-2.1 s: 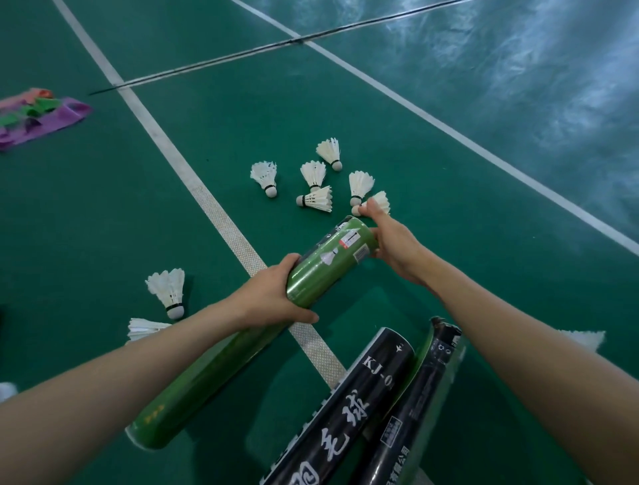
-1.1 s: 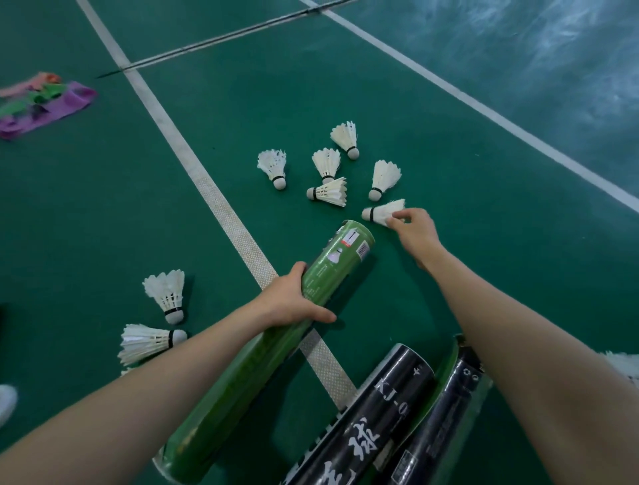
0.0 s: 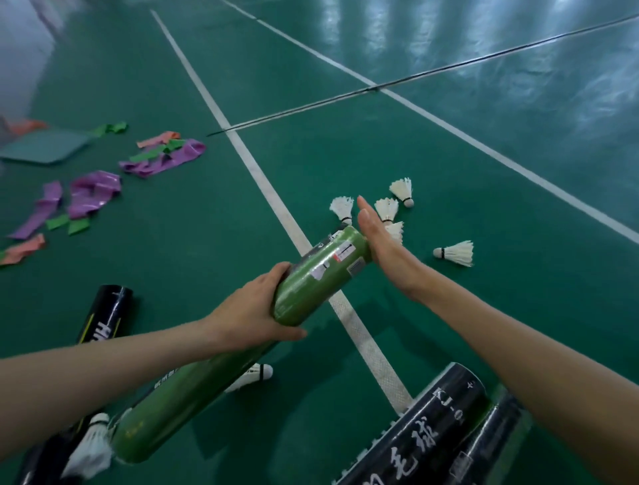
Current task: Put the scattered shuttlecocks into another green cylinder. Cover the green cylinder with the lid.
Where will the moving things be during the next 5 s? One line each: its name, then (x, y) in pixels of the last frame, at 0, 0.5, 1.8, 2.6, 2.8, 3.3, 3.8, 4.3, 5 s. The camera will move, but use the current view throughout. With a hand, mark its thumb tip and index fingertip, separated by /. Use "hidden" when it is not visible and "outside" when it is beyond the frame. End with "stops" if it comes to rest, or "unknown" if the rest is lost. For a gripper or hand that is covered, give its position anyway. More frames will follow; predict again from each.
green and black shuttlecock tube: (245, 342) (202, 411) outside (196, 418) (217, 393) (301, 320) (343, 336) (354, 314) outside
white plastic lid: (130, 371) (130, 371) (127, 372) (269, 264) (318, 257) (390, 201) hidden hidden hidden
left hand: (310, 337)/(298, 269) (257, 394)/(246, 324) (176, 452)/(144, 404) (248, 377)/(223, 327) (276, 361)/(251, 305) (364, 303)/(341, 249) (416, 317)/(394, 265) (421, 308)/(395, 247) (564, 413)/(548, 390)
right hand: (359, 211)/(356, 198) (271, 280)/(280, 280) (111, 393)/(129, 349) (252, 263)/(269, 256) (310, 251)/(319, 254) (399, 197)/(375, 210) (453, 209)/(442, 244) (454, 204)/(439, 221) (550, 332)/(589, 332)

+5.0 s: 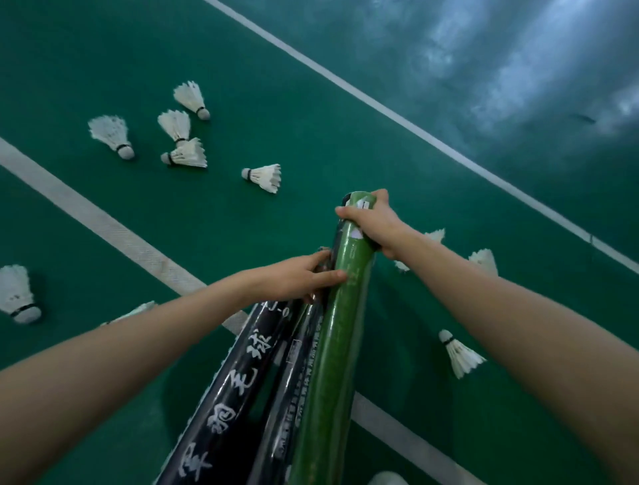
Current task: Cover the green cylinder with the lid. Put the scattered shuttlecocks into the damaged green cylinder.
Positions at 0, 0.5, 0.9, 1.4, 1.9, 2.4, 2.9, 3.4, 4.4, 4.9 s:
green and black shuttlecock tube: (337, 345) (334, 381) (328, 380) (335, 388) (299, 329) (200, 260) (170, 261) (221, 269) (175, 238) (152, 245)
green and black shuttlecock tube with torn rim: (292, 375) (292, 375) (290, 378) (296, 383) (301, 368) (305, 351) stops
black tube with white lettering: (232, 390) (204, 401) (234, 390) (241, 393) (252, 358) stops
white plastic lid: hidden hidden hidden hidden hidden hidden hidden (79, 307) (14, 321) outside
white feather shuttlecock: (402, 264) (402, 264) (402, 264) (402, 264) (402, 264) (402, 264) (402, 264) (402, 264) (300, 144) hidden
left hand: (349, 275)/(343, 260) (277, 315)/(265, 260) (300, 288)/(263, 262) (299, 289)/(254, 265) (287, 216)/(297, 234) (255, 245)/(239, 199) (235, 259)/(222, 203) (291, 264)/(290, 211) (247, 232)/(226, 169) (225, 241)/(213, 178)
right hand: (337, 212)/(365, 202) (341, 258)/(369, 252) (342, 272)/(376, 252) (344, 263)/(364, 261) (315, 172)/(336, 180) (298, 151)/(294, 164) (293, 184)/(287, 189) (367, 254)/(377, 265) (318, 121)/(287, 155) (314, 115)/(302, 129)

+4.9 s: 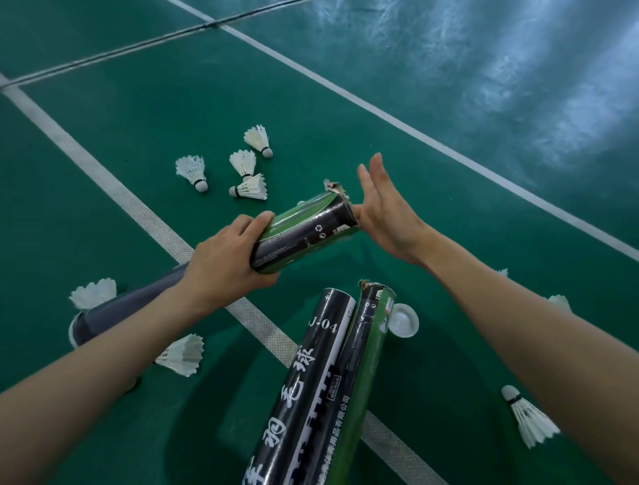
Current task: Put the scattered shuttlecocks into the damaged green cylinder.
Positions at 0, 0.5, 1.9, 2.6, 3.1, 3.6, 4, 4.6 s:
green and black shuttlecock tube: (218, 270) (233, 286) (228, 278) (226, 294) (240, 295) (241, 299) (243, 300) (243, 294)
white plastic lid: (402, 321) (402, 321) (402, 321) (402, 321) (402, 321) (402, 321) (396, 319) (379, 244)
white plastic lid: (75, 332) (95, 329) hidden hidden (109, 357) (108, 348) stops
white feather shuttlecock: (502, 273) (502, 273) (351, 176) hidden hidden hidden hidden hidden
left hand: (280, 270)/(274, 212) (306, 279)/(306, 222) (292, 270)/(271, 213) (291, 285)/(275, 227) (306, 292)/(299, 235) (307, 295)/(303, 241) (310, 300)/(306, 243) (310, 290)/(305, 233)
right hand: (372, 157)/(358, 168) (411, 238)/(406, 238) (366, 181)/(364, 165) (349, 163)/(336, 180) (366, 194)/(351, 206) (400, 235)/(390, 234) (395, 338)/(394, 298) (368, 222)/(351, 219)

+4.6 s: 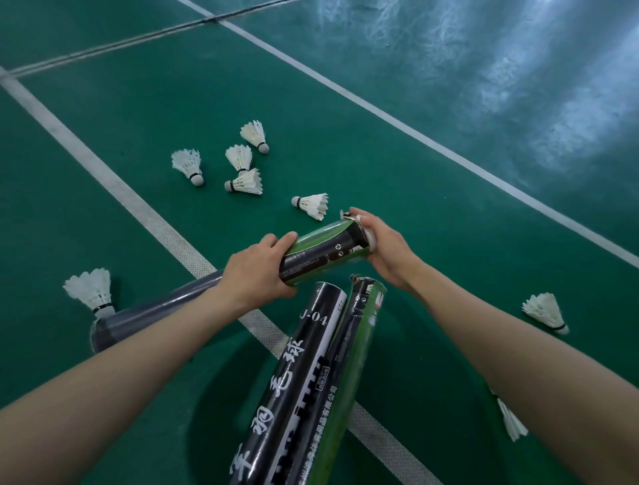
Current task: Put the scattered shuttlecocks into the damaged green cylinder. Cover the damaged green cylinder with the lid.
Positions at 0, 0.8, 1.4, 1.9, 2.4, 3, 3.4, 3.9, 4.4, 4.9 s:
green and black shuttlecock tube: (235, 285) (221, 292) (235, 260) (199, 257) (114, 303) outside (6, 401) (168, 229) (214, 166) (254, 186)
white plastic lid: (99, 334) (99, 334) (99, 334) (99, 334) (99, 334) (106, 340) (122, 241) (167, 33) outside outside
white feather shuttlecock: hidden hidden hidden hidden hidden hidden hidden hidden (168, 9) (228, 69)
left hand: (300, 282)/(297, 226) (300, 286)/(294, 226) (216, 193)/(208, 223) (245, 287)/(243, 228) (159, 309)/(131, 278) (54, 379)/(8, 388) (66, 335)/(25, 338) (200, 205)/(171, 195) (239, 174)/(211, 146) (279, 195)/(251, 173)
right hand: (358, 216)/(343, 214) (326, 218)/(342, 206) (243, 302)/(261, 280) (249, 283)/(243, 242) (168, 291)/(178, 229) (121, 356)/(113, 313) (127, 245)/(134, 231) (217, 61)/(205, 71) outside (228, 47)/(220, 35)

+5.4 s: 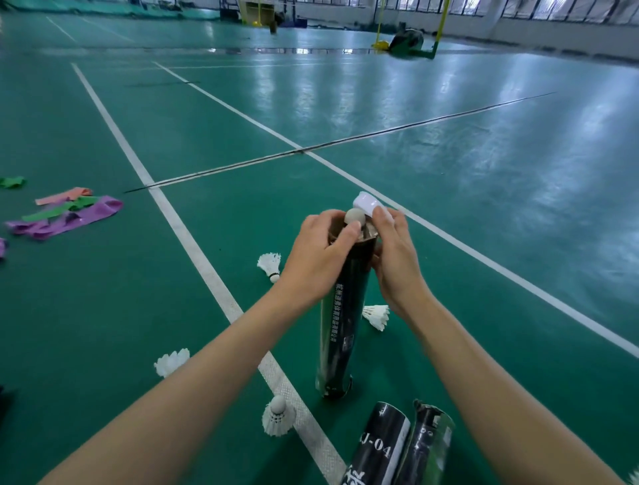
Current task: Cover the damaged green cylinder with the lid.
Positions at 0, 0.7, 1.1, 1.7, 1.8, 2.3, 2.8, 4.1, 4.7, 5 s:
white plastic lid: (370, 206) (377, 213) (374, 214) (378, 220) (375, 220) (351, 232) (351, 242) (356, 240) (354, 245) (353, 244)
white feather shuttlecock: (354, 222) (345, 217) (313, 203) (230, 352) stops
left hand: (358, 223)/(355, 217) (356, 205)/(343, 202) (275, 188)/(282, 199) (297, 282)/(296, 270) (342, 279)/(327, 241) (376, 279)/(343, 230) (374, 287)/(349, 238) (334, 215)/(336, 227) (355, 240)/(335, 236) (355, 241)/(339, 232)
right hand: (372, 207)/(364, 212) (378, 216)/(374, 218) (372, 213)/(371, 215) (378, 216)/(379, 218) (373, 217)/(374, 216) (350, 240)/(349, 225) (342, 242)/(342, 233) (373, 225)/(369, 221) (372, 222)/(370, 219) (367, 219)/(356, 225)

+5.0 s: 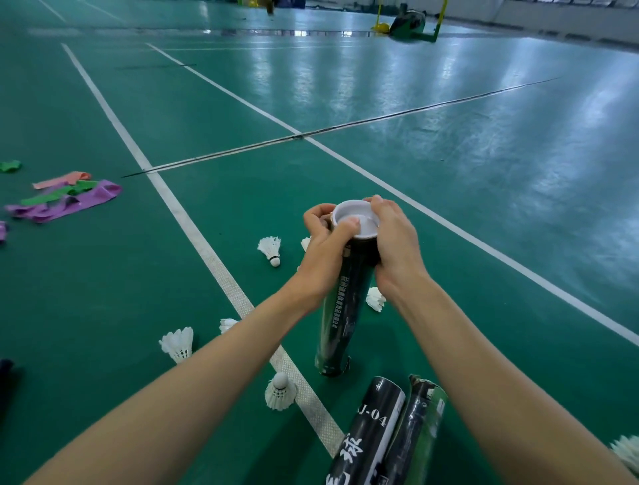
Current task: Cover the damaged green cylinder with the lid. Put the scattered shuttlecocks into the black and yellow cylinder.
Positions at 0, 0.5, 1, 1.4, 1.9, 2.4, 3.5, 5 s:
green and black shuttlecock tube: (345, 292) (314, 290) (328, 355) (320, 410) (284, 444) stops
black and yellow tube: outside outside outside outside outside outside outside (128, 355)
white plastic lid: (356, 219) (272, 228) (261, 421) outside outside stops
white feather shuttlecock: hidden (161, 437) (161, 437) (161, 437) (161, 437) (161, 437) (161, 437) (283, 260)
left hand: (357, 218)/(341, 211) (264, 220)/(290, 229) (294, 399)/(293, 386) outside/(265, 448) outside/(248, 475) (59, 427)/(57, 402) (154, 403)/(111, 410) (196, 362)/(186, 325)
right hand: (369, 198)/(358, 204) (302, 305)/(305, 251) (324, 378)/(291, 346) (327, 431)/(294, 389) (264, 428)/(260, 414) (138, 447)/(127, 406) (193, 409)/(166, 387) (304, 257)/(294, 254)

